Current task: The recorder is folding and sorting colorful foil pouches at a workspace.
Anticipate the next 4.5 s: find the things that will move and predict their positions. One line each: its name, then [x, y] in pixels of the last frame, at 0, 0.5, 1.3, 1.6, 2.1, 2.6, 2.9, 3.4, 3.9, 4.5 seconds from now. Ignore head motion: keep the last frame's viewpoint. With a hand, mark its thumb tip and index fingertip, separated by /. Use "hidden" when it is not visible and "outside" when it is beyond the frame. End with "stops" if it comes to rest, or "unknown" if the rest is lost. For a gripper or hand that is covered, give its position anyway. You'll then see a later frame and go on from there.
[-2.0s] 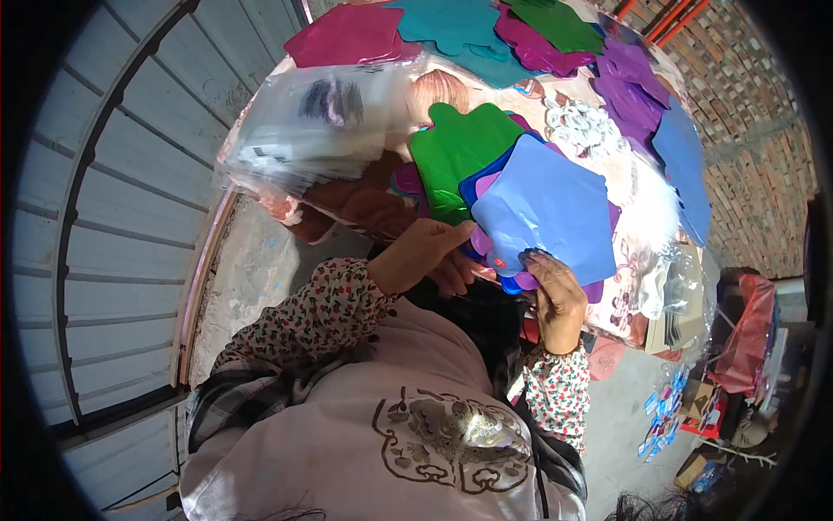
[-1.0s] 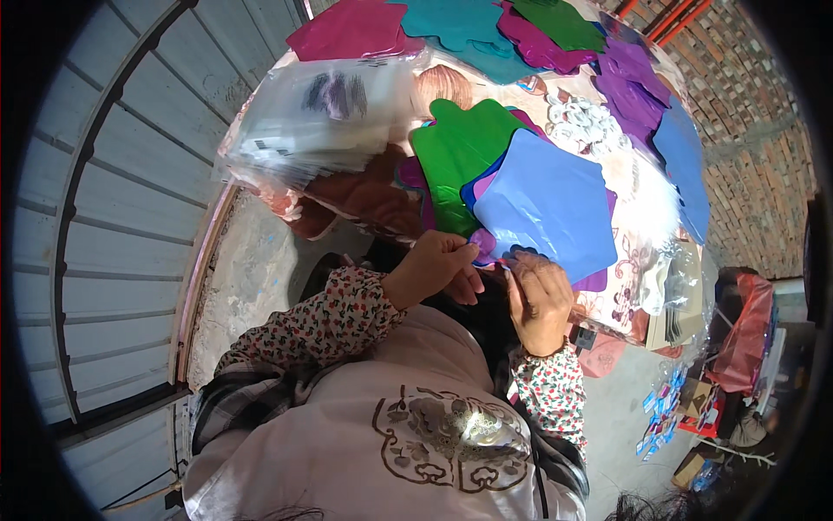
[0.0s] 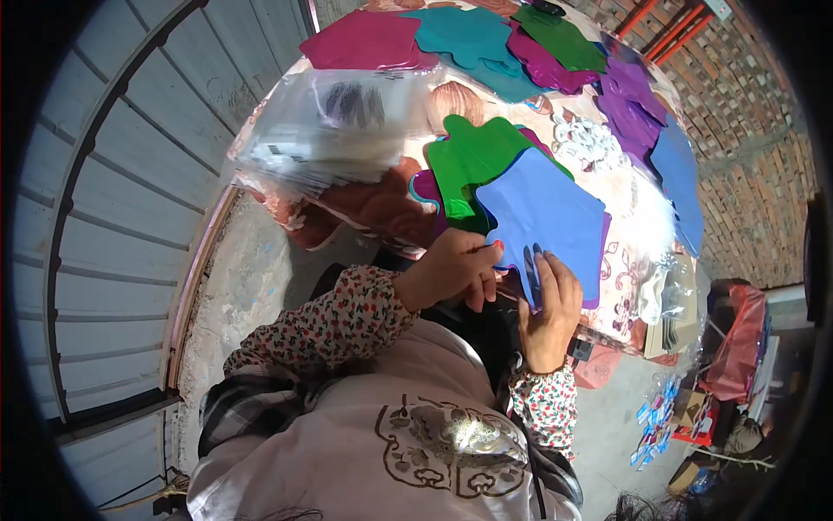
stack of colorful foil pouches: [541, 221] [553, 212] [540, 197] [517, 194] [511, 196] [515, 209] [516, 221] [519, 237] [516, 259] [504, 259]
left hand: [501, 247]/[488, 277] [429, 178]/[431, 173] [490, 276]/[492, 267] [472, 269]/[473, 258] [452, 212]/[443, 162] [441, 205]/[438, 182] [441, 216]/[433, 211] [464, 256]/[476, 257] [462, 268]/[467, 266] [464, 282]/[475, 289]
right hand: [528, 287]/[540, 257] [601, 252]/[605, 235] [550, 243]/[547, 211] [507, 245]/[499, 213] [531, 255]/[554, 230] [584, 230]/[596, 222] [574, 242]/[584, 226] [578, 266]/[578, 255] [534, 323]/[535, 311] [536, 322]/[526, 311]

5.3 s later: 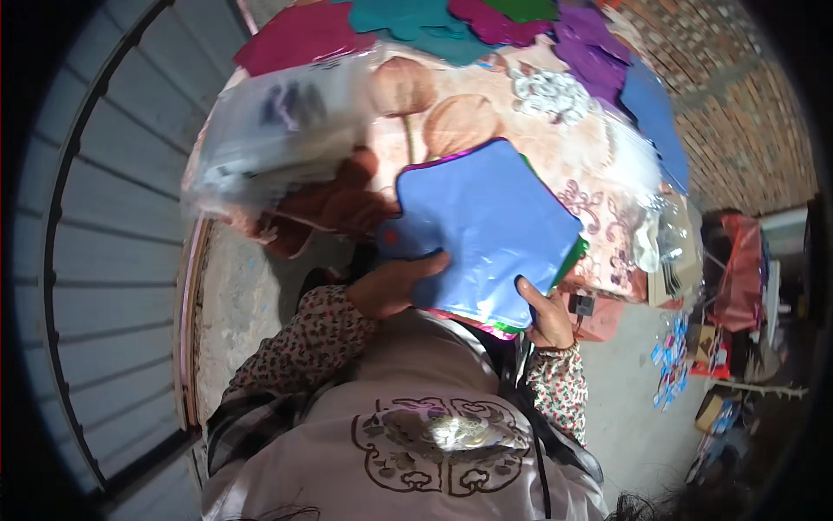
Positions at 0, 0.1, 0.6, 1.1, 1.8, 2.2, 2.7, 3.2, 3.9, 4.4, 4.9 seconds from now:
left hand: [445, 266]/[456, 256] [439, 259]/[453, 254] [428, 242]/[446, 238] [421, 236]/[435, 229] [431, 272]/[444, 276] [421, 258]/[433, 260] [426, 255]/[438, 249] [431, 257]/[440, 251] [443, 255]/[455, 256] stops
right hand: [524, 281]/[521, 264] [525, 283]/[522, 267] [571, 262]/[581, 207] [568, 263]/[563, 204] [542, 287]/[521, 279] [579, 290]/[578, 278] [584, 261]/[578, 223] [545, 298]/[533, 293] [555, 285]/[543, 282] [596, 253]/[587, 255] [585, 247]/[581, 259]

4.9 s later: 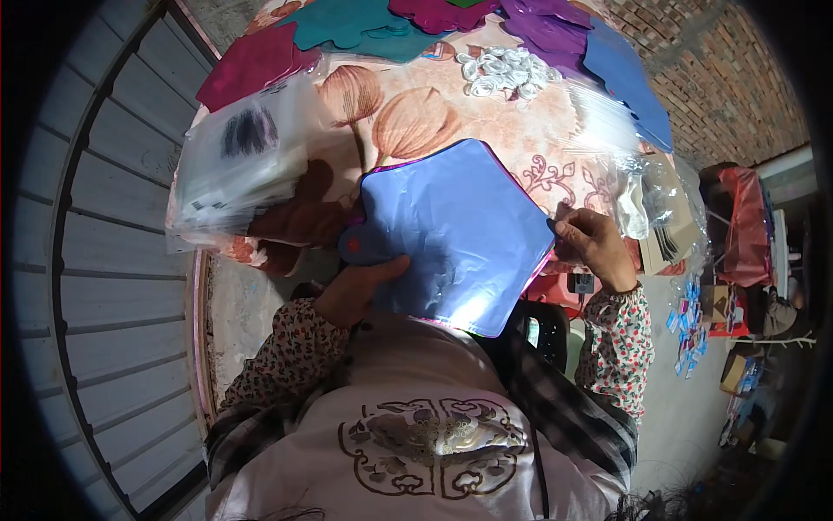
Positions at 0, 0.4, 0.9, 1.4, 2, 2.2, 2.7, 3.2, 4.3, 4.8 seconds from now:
stack of colorful foil pouches: [453, 234] [451, 236] [458, 239] [455, 239] [463, 228] [467, 220] [464, 217] [467, 230] [442, 245] [440, 244]
left hand: [403, 257]/[417, 254] [412, 268]/[427, 262] [410, 271]/[424, 265] [410, 262]/[424, 256] [424, 243]/[435, 241] [423, 241]/[436, 241] [437, 287]/[439, 249] [424, 250]/[435, 240] [364, 251]/[375, 246] [378, 261]/[386, 247]
right hand: [559, 221]/[559, 235] [558, 226]/[560, 225] [563, 231]/[564, 227] [554, 234]/[560, 222] [535, 209]/[537, 192] [425, 204]/[419, 192] [387, 216]/[389, 213] [419, 199]/[416, 192] [511, 310]/[495, 302] [483, 278]/[469, 265]

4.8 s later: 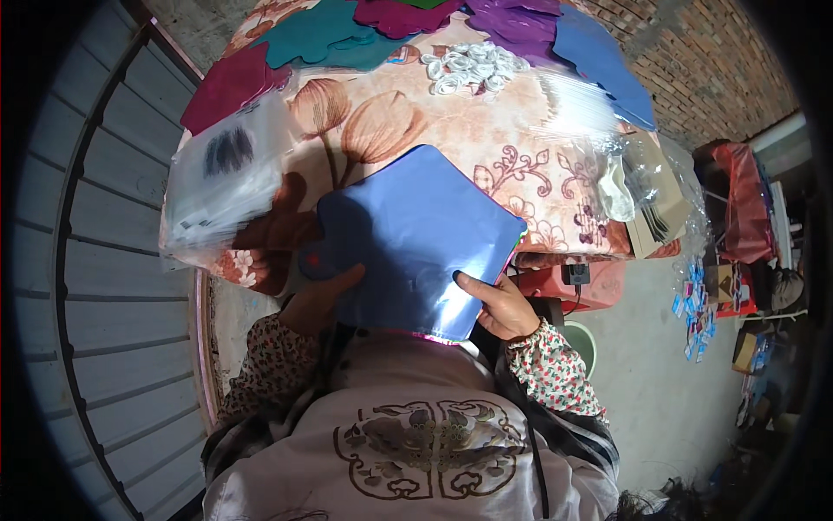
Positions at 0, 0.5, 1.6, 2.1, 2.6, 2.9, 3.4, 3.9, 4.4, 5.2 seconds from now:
stack of colorful foil pouches: [419, 245] [405, 241] [426, 232] [423, 216] [424, 207] [421, 200] [428, 191] [427, 191] [422, 198] [428, 181]
left hand: [358, 266]/[367, 252] [350, 263]/[350, 238] [371, 239]/[379, 229] [337, 250]/[344, 230] [368, 244]/[378, 228] [380, 236]/[380, 223] [376, 200]/[370, 197] [372, 201]/[367, 202] [339, 200]/[340, 192] [366, 195]/[360, 199]
right hand: [464, 276]/[451, 265] [532, 261]/[532, 226] [484, 277]/[459, 251] [476, 252]/[458, 228] [482, 242]/[463, 219] [494, 234]/[485, 212] [503, 195]/[510, 196] [500, 201]/[510, 182] stops

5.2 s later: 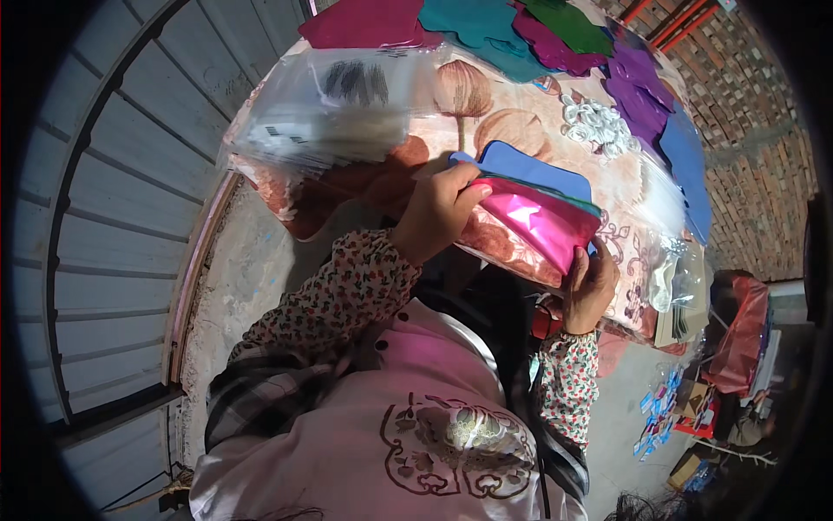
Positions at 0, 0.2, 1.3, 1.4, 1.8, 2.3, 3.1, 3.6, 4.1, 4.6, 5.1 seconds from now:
stack of colorful foil pouches: [534, 208] [524, 214] [520, 224] [519, 223] [517, 224] [518, 224] [520, 221] [520, 208] [559, 206] [553, 251] [512, 328]
left hand: [481, 195]/[471, 195] [473, 196]/[463, 192] [449, 244]/[458, 227] [484, 275]/[500, 258] [510, 296]/[536, 261] [501, 278]/[524, 255] [508, 264]/[519, 247] [529, 260]/[538, 242] [459, 192]/[464, 186] [546, 247]/[545, 254] [471, 303]/[456, 298]
right hand: [581, 252]/[592, 243] [579, 259]/[587, 253] [572, 260]/[580, 267] [571, 259]/[579, 266] [573, 260]/[580, 266] [599, 274]/[602, 276] [564, 283]/[568, 261] [567, 275]/[567, 255] [592, 279]/[594, 259] [557, 301]/[567, 262] [568, 327]/[566, 318]

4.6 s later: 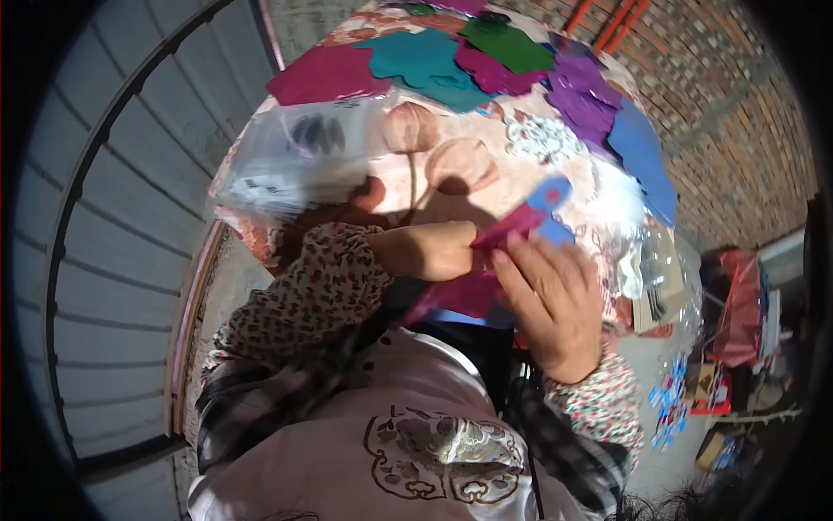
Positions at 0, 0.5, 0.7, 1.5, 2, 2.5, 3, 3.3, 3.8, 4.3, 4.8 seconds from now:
stack of colorful foil pouches: [501, 254] [480, 332] [483, 290] [581, 208] [530, 216] [489, 235] [494, 237] [498, 224] [504, 221] [499, 213] [488, 241]
left hand: [498, 253]/[500, 260] [439, 314]/[427, 313] [387, 260]/[388, 263] [498, 244]/[513, 234] [339, 311]/[341, 305] [428, 255]/[460, 240] [461, 261]/[478, 250] [459, 239]/[478, 227] [456, 215]/[485, 200] [462, 241]/[486, 205] [449, 269]/[470, 259]
right hand: [509, 296]/[508, 258] [533, 323]/[531, 316] [546, 288]/[548, 288] [603, 250]/[590, 254] [578, 250]/[568, 260] [534, 231]/[540, 236] [537, 234]/[543, 236] [538, 223]/[542, 230] [540, 219]/[546, 235] [539, 219]/[539, 235] [530, 237]/[541, 251]

